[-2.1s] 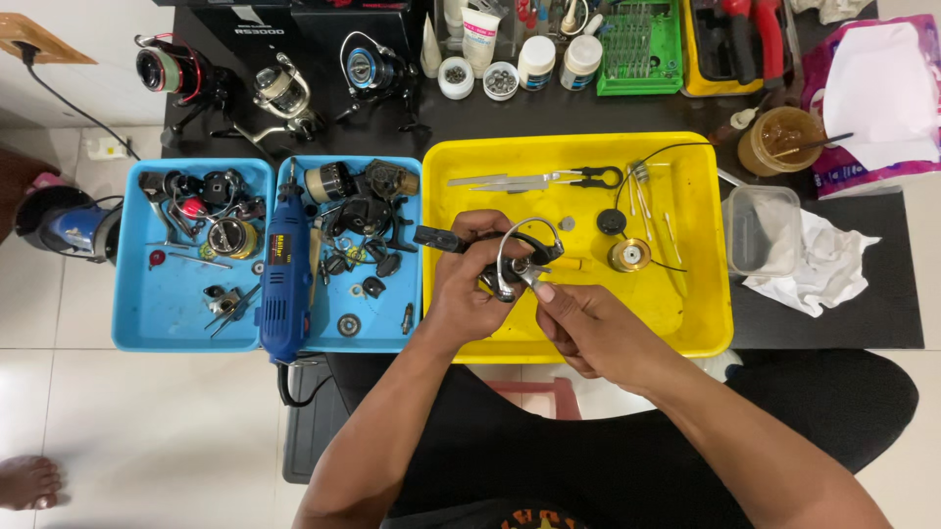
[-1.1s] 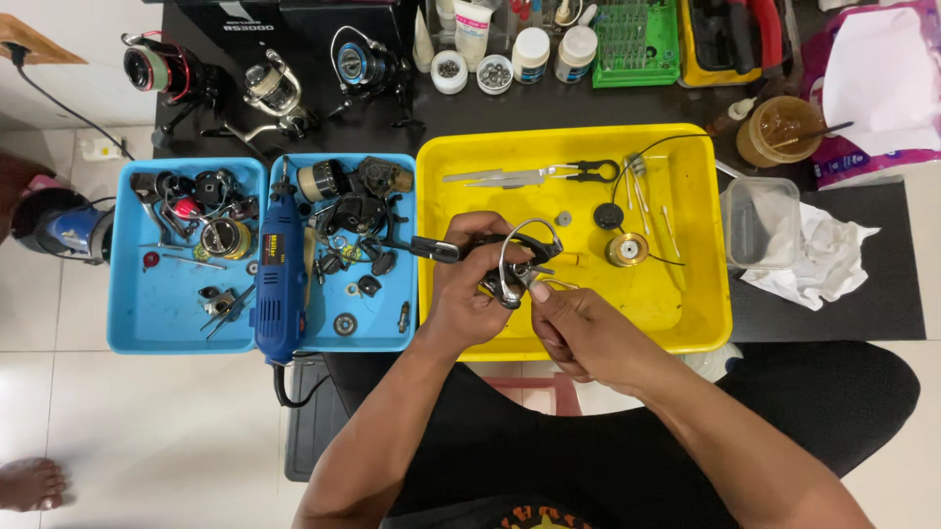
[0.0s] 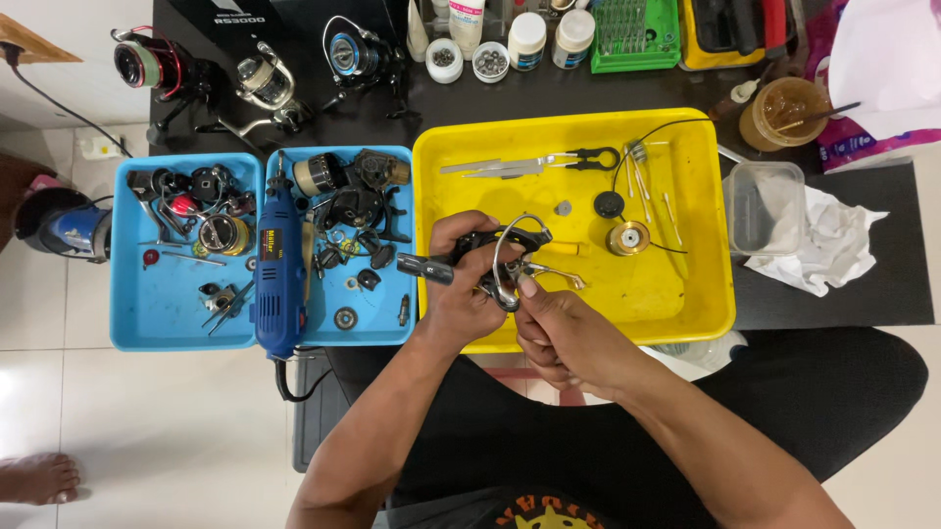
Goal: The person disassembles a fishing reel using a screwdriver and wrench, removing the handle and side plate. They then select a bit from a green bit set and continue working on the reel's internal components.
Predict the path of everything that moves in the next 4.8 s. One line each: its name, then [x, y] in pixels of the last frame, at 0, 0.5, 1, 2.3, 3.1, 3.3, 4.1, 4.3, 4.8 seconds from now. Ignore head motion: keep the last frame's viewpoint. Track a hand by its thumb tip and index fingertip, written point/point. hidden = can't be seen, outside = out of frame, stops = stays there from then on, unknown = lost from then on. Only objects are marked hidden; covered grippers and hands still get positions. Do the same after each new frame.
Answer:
black fishing reel body: [476, 262] [479, 262] [478, 264] [487, 272] [473, 255] [463, 266] [466, 278] [467, 274] [490, 261]
black reel rotor with bail wire: [509, 264] [511, 265] [510, 264] [517, 274] [488, 259] [483, 272] [507, 287] [505, 282] [520, 266]
silver combination wrench: [529, 288] [529, 287] [529, 290] [543, 295] [591, 254] [591, 325] [544, 331] [542, 323] [568, 293]
small metal rotor nut: hidden hidden hidden hidden [486, 259] [483, 273] [510, 287] [508, 283] [529, 272]
left hand: [515, 259]/[518, 247] [518, 262]/[518, 249] [527, 261]/[517, 247] [525, 274]/[525, 263] [513, 275]/[494, 238] [509, 292]/[491, 252] [512, 303]/[509, 260] [517, 294]/[512, 256] [526, 278]/[529, 239]
right hand: [520, 275]/[546, 339] [523, 273]/[544, 338] [521, 269]/[546, 336] [530, 284]/[572, 335] [586, 252]/[585, 296] [588, 321]/[579, 362] [538, 327]/[529, 362] [536, 320]/[533, 357] [565, 291]/[576, 336]

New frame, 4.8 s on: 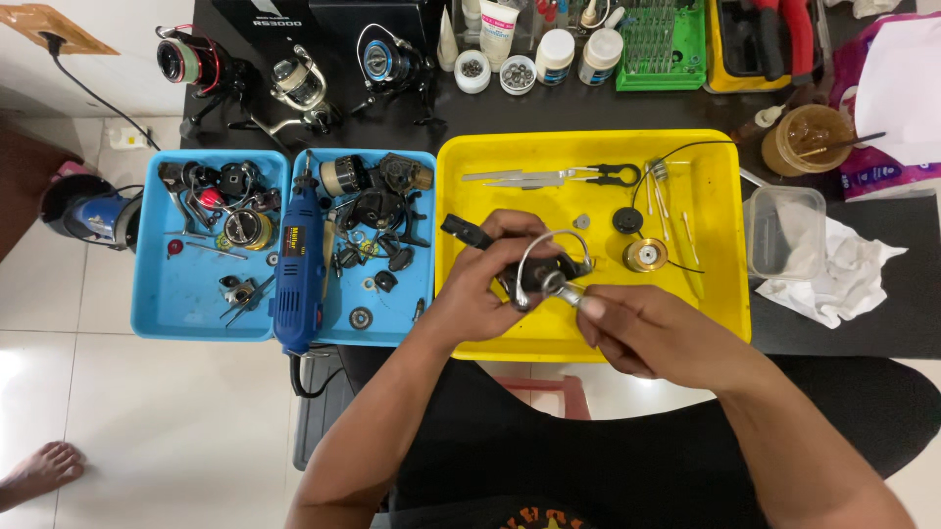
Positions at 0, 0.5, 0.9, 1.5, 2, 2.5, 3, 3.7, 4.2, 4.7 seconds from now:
black fishing reel body: [515, 267] [507, 250] [517, 247] [514, 252] [513, 252] [515, 252] stops
black reel rotor with bail wire: [544, 275] [524, 253] [535, 249] [541, 256] [539, 255] [543, 254] stops
silver combination wrench: [588, 304] [590, 254] [577, 247] hidden hidden hidden hidden hidden hidden hidden
small metal rotor nut: [553, 281] [524, 254] [535, 251] hidden hidden hidden hidden hidden hidden hidden
left hand: [549, 286]/[555, 248] [534, 263]/[532, 234] [542, 268]/[540, 227] [538, 271]/[543, 229] stops
right hand: [586, 302]/[595, 347] [587, 258]/[597, 268] [583, 255]/[595, 246] [546, 262]/[554, 248] stops

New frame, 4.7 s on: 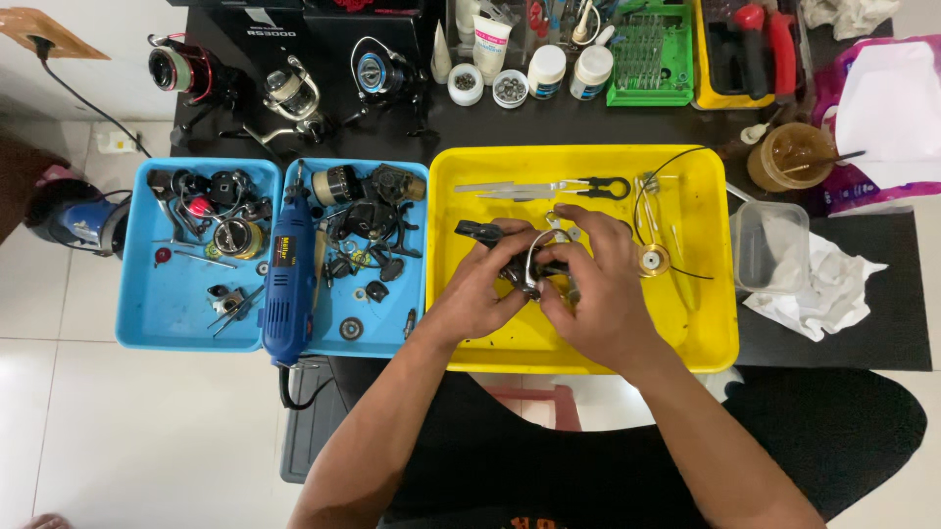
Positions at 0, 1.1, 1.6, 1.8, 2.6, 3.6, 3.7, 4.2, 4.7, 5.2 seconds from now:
black fishing reel body: [513, 266] [491, 250] [454, 243] [452, 241] [482, 265] [476, 273] [470, 271] [457, 258] [443, 252] [464, 244]
black reel rotor with bail wire: [543, 266] [508, 245] [457, 237] [455, 236] [495, 276] [595, 216] [589, 208] [501, 195] [535, 193] [559, 212]
small metal rotor nut: hidden [601, 240] hidden hidden hidden hidden hidden hidden [492, 232] [492, 232]
left hand: [529, 288]/[540, 239] [518, 267]/[512, 218] [450, 248]/[463, 203] [430, 241]/[458, 201] [451, 250]/[513, 231] [428, 255]/[517, 218] [408, 250]/[503, 213] [408, 235]/[480, 210] [404, 234]/[459, 210] [496, 280]/[482, 215]
right hand: [542, 280]/[551, 260] [600, 249]/[610, 238] [516, 232]/[521, 222] [508, 227]/[511, 215] [504, 315]/[473, 228] [598, 260]/[618, 162] [588, 250]/[611, 166] [497, 237]/[512, 160] [544, 215]/[549, 163] [618, 194]/[551, 182]

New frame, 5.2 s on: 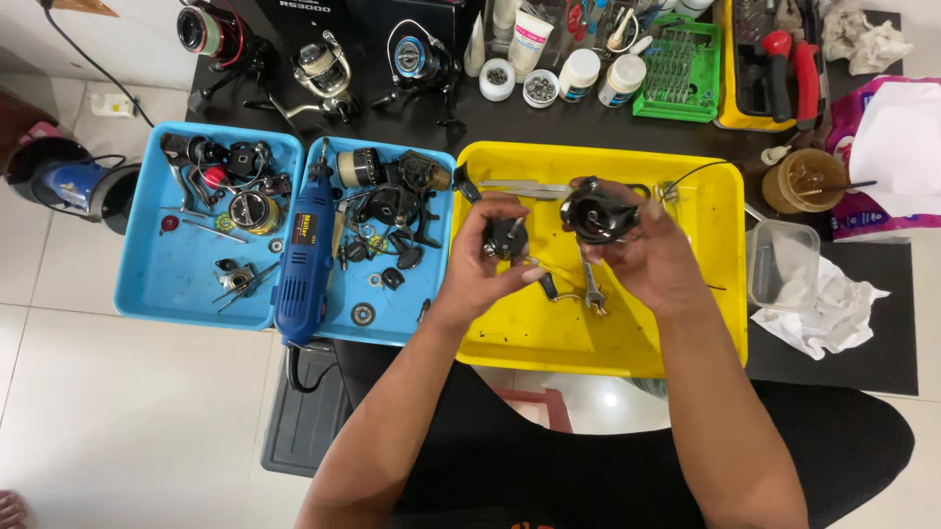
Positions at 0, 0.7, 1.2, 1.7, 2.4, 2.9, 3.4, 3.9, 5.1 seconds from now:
black fishing reel body: [503, 237] [529, 245] [533, 249] [528, 256] [443, 251] [447, 254] [546, 243] [732, 257] [637, 275]
black reel rotor with bail wire: [598, 213] [578, 230] [577, 232] [571, 236] [493, 234] [489, 216] [506, 228] stops
left hand: [534, 275]/[521, 209] [563, 244]/[555, 223] [565, 249]/[557, 237] [561, 249]/[552, 240] [480, 244]/[473, 234] [487, 250]/[481, 239] [590, 252]/[582, 235] [776, 278]/[769, 261] [660, 298]/[661, 256]
right hand: [664, 199]/[590, 182] [609, 227]/[583, 200] [595, 247]/[587, 205] [588, 251]/[584, 208] [482, 267]/[496, 195] [478, 254]/[494, 180] [598, 265]/[611, 218] [802, 280]/[819, 266] [668, 298]/[669, 270]

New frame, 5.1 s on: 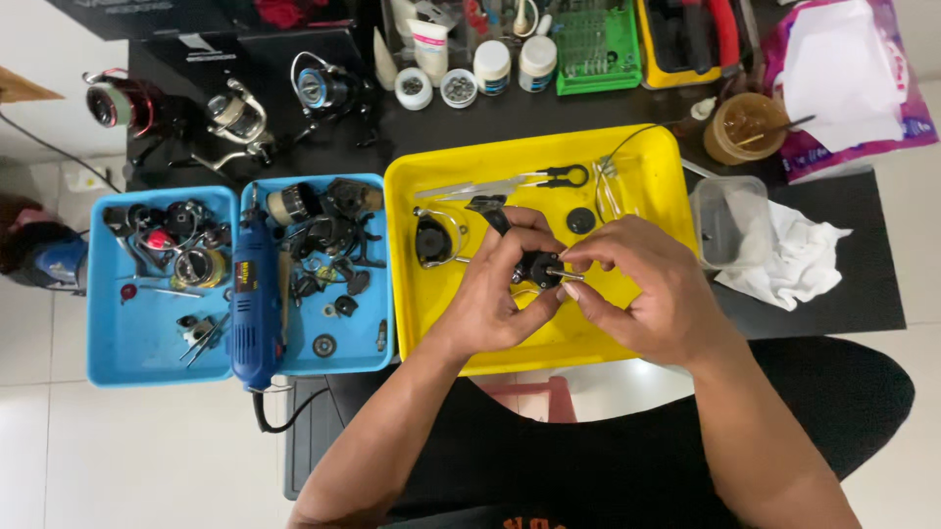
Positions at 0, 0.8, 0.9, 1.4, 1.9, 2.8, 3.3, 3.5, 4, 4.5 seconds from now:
black fishing reel body: [538, 269] [496, 294] [499, 292] [484, 297] [466, 299] [431, 273] [429, 287] [427, 286] [429, 299] [443, 301]
yellow-handled screwdriver: hidden hidden hidden hidden hidden [515, 271] [529, 271] [555, 258] [556, 308] [556, 305]
left hand: [567, 287]/[557, 246] [516, 307]/[514, 274] [515, 306]/[516, 272] [507, 307]/[505, 277] [492, 311]/[484, 280] [455, 276]/[441, 255] [455, 292]/[443, 270] [455, 296]/[443, 270] [448, 306]/[451, 277] [460, 306]/[464, 277]
right hand: [573, 286]/[566, 259] [531, 309]/[520, 284] [533, 310]/[525, 282] [547, 274]/[541, 266] [554, 253]/[554, 251] [513, 278]/[523, 267] [530, 282]/[542, 267] [556, 279]/[567, 260] [577, 333]/[572, 298] [578, 330]/[571, 297]

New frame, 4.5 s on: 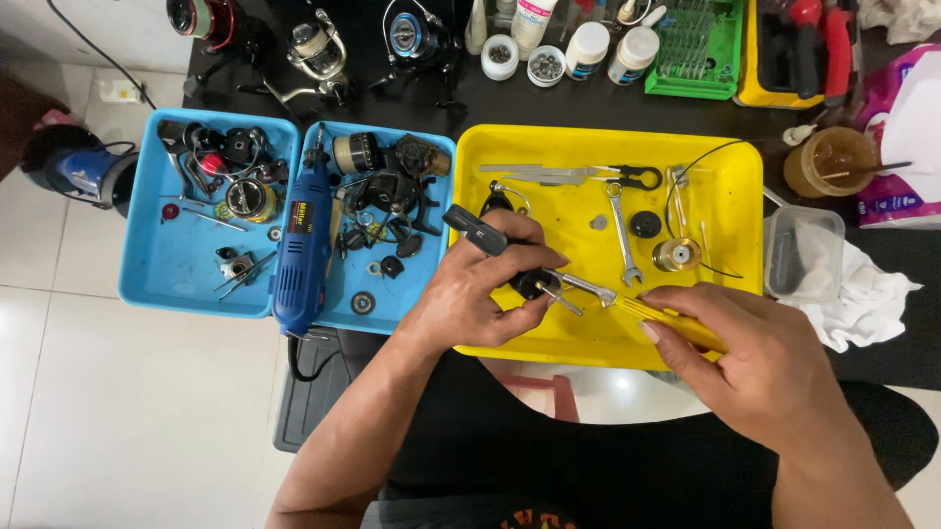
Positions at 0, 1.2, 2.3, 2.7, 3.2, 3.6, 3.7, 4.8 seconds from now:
yellow-handled screwdriver: [629, 304] [610, 302] [603, 299] [603, 302] [614, 296] [605, 295] stops
left hand: [547, 287]/[559, 258] [542, 280]/[548, 262] [537, 276]/[545, 261] stops
right hand: [656, 333]/[654, 299] [662, 324]/[614, 291] [632, 309]/[608, 292] [623, 314]/[604, 291] [622, 310]/[637, 291] [624, 312]/[624, 292] [632, 309]/[622, 291] [627, 310]/[636, 305]

